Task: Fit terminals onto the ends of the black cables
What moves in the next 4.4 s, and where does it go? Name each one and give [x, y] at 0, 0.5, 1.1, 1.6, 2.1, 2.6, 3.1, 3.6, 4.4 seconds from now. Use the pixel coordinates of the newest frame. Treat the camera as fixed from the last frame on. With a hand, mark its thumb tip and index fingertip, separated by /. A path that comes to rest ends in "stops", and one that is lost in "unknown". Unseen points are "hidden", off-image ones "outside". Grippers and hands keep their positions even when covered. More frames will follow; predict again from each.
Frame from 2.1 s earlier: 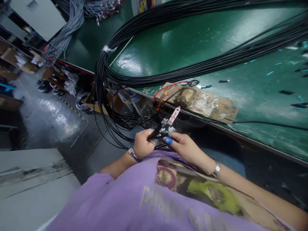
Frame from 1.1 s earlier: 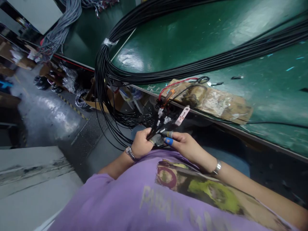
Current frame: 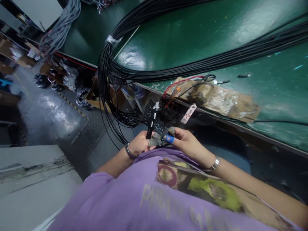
bunch of black cable ends: [152, 123] [148, 122] [153, 123] [146, 119] [151, 120] [150, 118] [155, 124] [144, 115] [148, 121]
left hand: [164, 141]/[154, 144] [163, 137]/[154, 143] [167, 140]/[155, 144] [160, 132]/[153, 139] [165, 134]/[157, 142] [165, 132]/[157, 140] [168, 138]/[159, 138] [159, 130]/[151, 132] [162, 133]/[155, 134]
right hand: [162, 139]/[168, 139] [162, 137]/[168, 140] [162, 138]/[166, 139] [163, 134]/[168, 135] [161, 133]/[165, 134] [163, 134]/[165, 134] [165, 127]/[171, 133] [167, 134]/[164, 132] [162, 132]/[165, 133]

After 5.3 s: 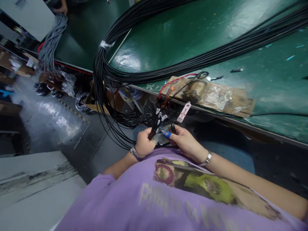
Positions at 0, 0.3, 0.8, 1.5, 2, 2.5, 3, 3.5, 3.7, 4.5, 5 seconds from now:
bunch of black cable ends: [155, 126] [158, 127] [153, 123] [153, 123] [151, 122] [149, 121] [154, 123] [161, 132] [153, 124] [160, 131] [154, 127]
left hand: [160, 136]/[156, 138] [163, 138]/[158, 139] [164, 134]/[155, 139] [163, 136]/[155, 140] [164, 136]/[158, 141] [162, 140]/[157, 141] [166, 138]/[154, 143] [170, 149]/[159, 147] [165, 140]/[155, 143] [168, 152]/[156, 149] [166, 141]/[156, 142]
right hand: [162, 133]/[166, 133] [161, 129]/[167, 134] [160, 134]/[165, 134] [160, 132]/[164, 134] [163, 136]/[166, 137] [162, 139]/[165, 140] [163, 142]/[165, 137] [161, 139]/[168, 143] [164, 135]/[167, 135] [162, 145]/[165, 145] [166, 131]/[170, 132]

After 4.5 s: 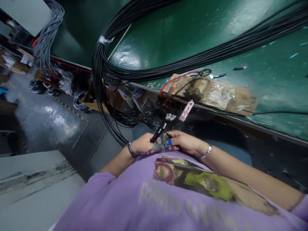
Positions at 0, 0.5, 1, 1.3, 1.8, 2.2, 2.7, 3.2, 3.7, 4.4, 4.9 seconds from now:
bunch of black cable ends: [160, 130] [155, 126] [157, 126] [146, 120] [154, 127] [147, 119] [158, 130] [158, 130] [151, 124] [157, 128] [159, 132]
left hand: [169, 150]/[157, 148] [167, 140]/[157, 141] [168, 139]/[160, 139] [160, 132]/[154, 134] [164, 137]/[156, 139] [163, 133]/[154, 137] [158, 139]/[156, 140] [158, 138]/[156, 140] [161, 135]/[155, 136] [168, 143]/[162, 140] [168, 149]/[162, 145]
right hand: [163, 144]/[166, 144] [167, 130]/[171, 131] [171, 138]/[163, 136] [169, 136]/[166, 138] [160, 135]/[166, 138] [169, 132]/[171, 133] [170, 136]/[170, 135] [170, 137]/[170, 137] [165, 138]/[169, 136] [169, 138]/[161, 135] [162, 140]/[164, 135]

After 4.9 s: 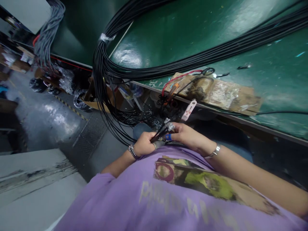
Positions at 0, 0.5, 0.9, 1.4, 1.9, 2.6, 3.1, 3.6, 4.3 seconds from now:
bunch of black cable ends: [160, 132] [144, 118] [146, 118] [150, 125] [152, 136] [151, 134] [155, 134] [143, 127] [150, 108]
left hand: [170, 148]/[163, 145] [160, 131]/[152, 137] [161, 135]/[153, 139] [164, 146]/[156, 145] [163, 148]/[154, 144] [164, 150]/[157, 147] [164, 150]/[156, 145] [164, 144]/[160, 139] [171, 125]/[165, 125]
right hand: [163, 139]/[165, 134] [163, 130]/[158, 123] [159, 136]/[163, 137] [164, 143]/[166, 142] [164, 133]/[171, 140] [163, 138]/[172, 144] [160, 140]/[168, 144] [183, 114]/[179, 129] unknown

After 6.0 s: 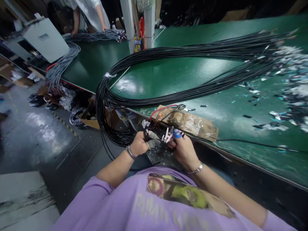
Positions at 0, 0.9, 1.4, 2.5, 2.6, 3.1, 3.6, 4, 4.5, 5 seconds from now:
bunch of black cable ends: [146, 131] [149, 135] [150, 151] [137, 137] [136, 137] [145, 147] [145, 147] [149, 150] [140, 136] [141, 137]
left hand: [163, 145]/[158, 144] [165, 150]/[159, 147] [157, 156]/[152, 157] [151, 145]/[146, 149] [150, 146]/[146, 151] [151, 153]/[148, 154] [151, 154]/[147, 156] [152, 154]/[147, 157] [150, 154]/[144, 154] [153, 155]/[146, 158]
right hand: [174, 128]/[174, 139] [178, 127]/[167, 136] [160, 151]/[162, 154] [156, 156]/[157, 159] [158, 153]/[156, 154] [155, 154]/[152, 156] [155, 154]/[152, 158] [154, 154]/[156, 161] [154, 155]/[156, 162] [155, 153]/[154, 152]

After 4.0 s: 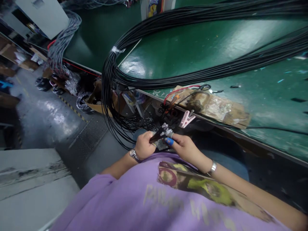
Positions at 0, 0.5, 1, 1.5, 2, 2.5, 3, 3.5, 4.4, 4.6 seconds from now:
bunch of black cable ends: [158, 135] [149, 120] [151, 121] [154, 132] [155, 126] stops
left hand: [161, 139]/[155, 141] [161, 138]/[153, 139] [164, 139]/[155, 143] [167, 152]/[158, 151] [168, 142]/[156, 146] [167, 142]/[156, 146] [167, 144]/[156, 146] [167, 144]/[156, 146] [168, 142]/[157, 146] [169, 143]/[157, 146]
right hand: [164, 138]/[166, 146] [165, 140]/[166, 147] [166, 137]/[164, 136] [163, 142]/[169, 143] [169, 139]/[168, 142] [173, 141]/[172, 141] [173, 144]/[174, 145] [174, 143]/[174, 143] [173, 140]/[172, 138] [169, 144]/[167, 137]

